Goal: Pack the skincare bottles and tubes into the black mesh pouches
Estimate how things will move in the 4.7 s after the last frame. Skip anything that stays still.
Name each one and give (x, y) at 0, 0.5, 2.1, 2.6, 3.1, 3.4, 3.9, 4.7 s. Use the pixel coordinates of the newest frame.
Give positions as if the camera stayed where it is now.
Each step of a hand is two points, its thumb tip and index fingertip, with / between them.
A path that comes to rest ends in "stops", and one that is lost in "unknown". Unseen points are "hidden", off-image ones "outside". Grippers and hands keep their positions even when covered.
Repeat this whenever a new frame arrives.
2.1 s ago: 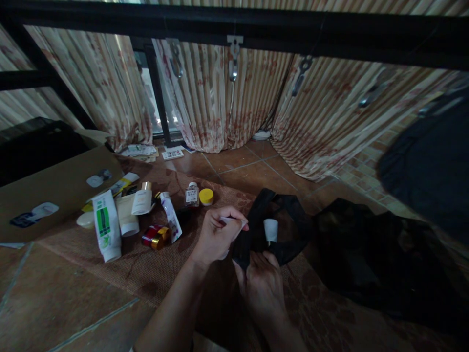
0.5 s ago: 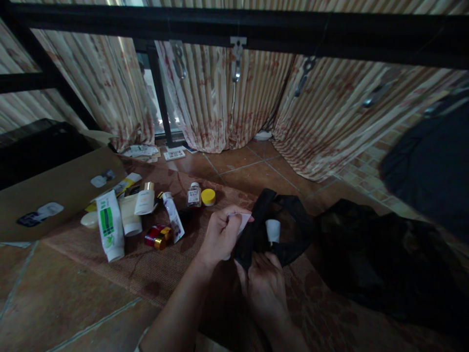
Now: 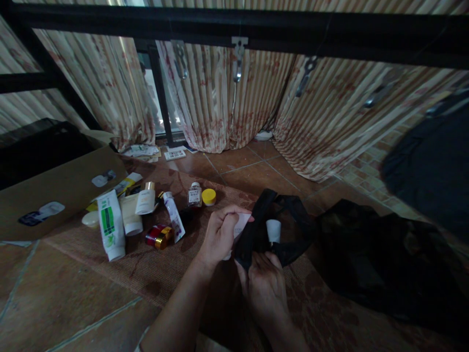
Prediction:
pink tube with silver cap: (237, 229) (237, 228) (237, 216) (235, 212) (237, 210) (238, 210) (234, 202) (227, 206)
left hand: (239, 217)/(253, 218) (237, 214)/(253, 218) (243, 220)/(245, 219) (244, 216)/(244, 211) unknown

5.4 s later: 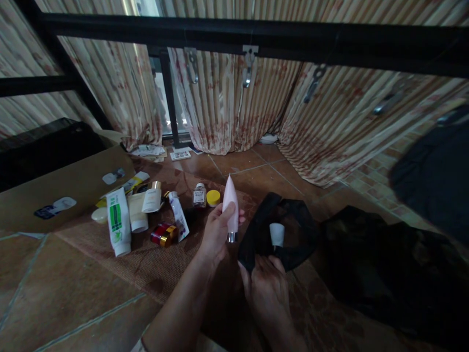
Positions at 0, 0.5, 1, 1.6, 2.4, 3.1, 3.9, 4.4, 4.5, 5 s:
pink tube with silver cap: (231, 207) (236, 213) (241, 219) (243, 220) (241, 221) (236, 215) (236, 215) (243, 214) (245, 214) (236, 208)
left hand: (238, 203)/(237, 207) (241, 202)/(242, 205) (256, 216)/(248, 205) (263, 225)/(252, 213) (258, 221)/(250, 215) (250, 216)/(245, 220) (244, 221)/(242, 220) unknown

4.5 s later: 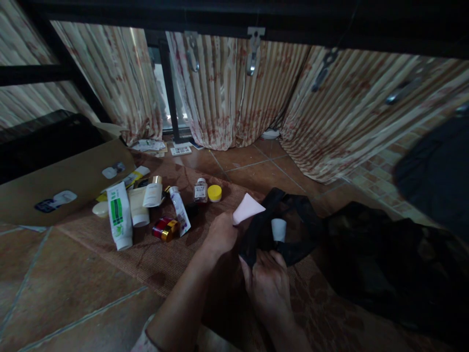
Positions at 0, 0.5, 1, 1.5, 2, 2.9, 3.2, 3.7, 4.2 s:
pink tube with silver cap: (246, 209) (237, 203) (240, 202) (264, 213) (265, 226) (269, 232) (271, 236) stops
black mesh pouch: (280, 229) (279, 229) (279, 228) (283, 226) (280, 228) (287, 232) (299, 234) (289, 235) (285, 242)
left hand: (244, 226)/(244, 222) (241, 218)/(238, 223) (236, 199)/(248, 212) (261, 225)/(257, 207) (261, 230)/(264, 226) (269, 236)/(273, 243) (273, 222)/(273, 208) (280, 237)/(270, 213) (258, 235)/(270, 221)
right hand: (244, 256)/(245, 266) (245, 256)/(245, 265) (245, 255)/(242, 261) (244, 258)/(236, 255) (243, 257)/(236, 259) (254, 268)/(252, 268) (280, 266)/(282, 259) (319, 247)/(322, 237) (316, 253)/(322, 241)

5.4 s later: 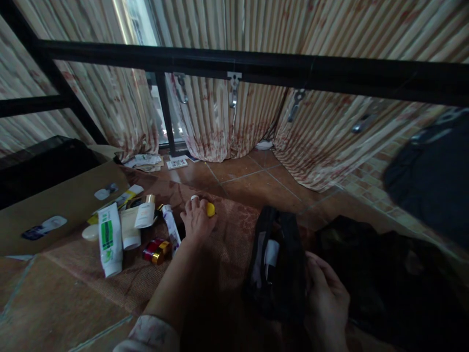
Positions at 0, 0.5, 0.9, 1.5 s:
small clear bottle with white label: (195, 204) (211, 219) (215, 225) (214, 227)
small jar with yellow lid: (210, 209) (225, 234) (227, 247) (227, 247)
left hand: (214, 215)/(209, 206) (225, 241)/(224, 230) (213, 249)/(227, 236) (217, 237)/(213, 223)

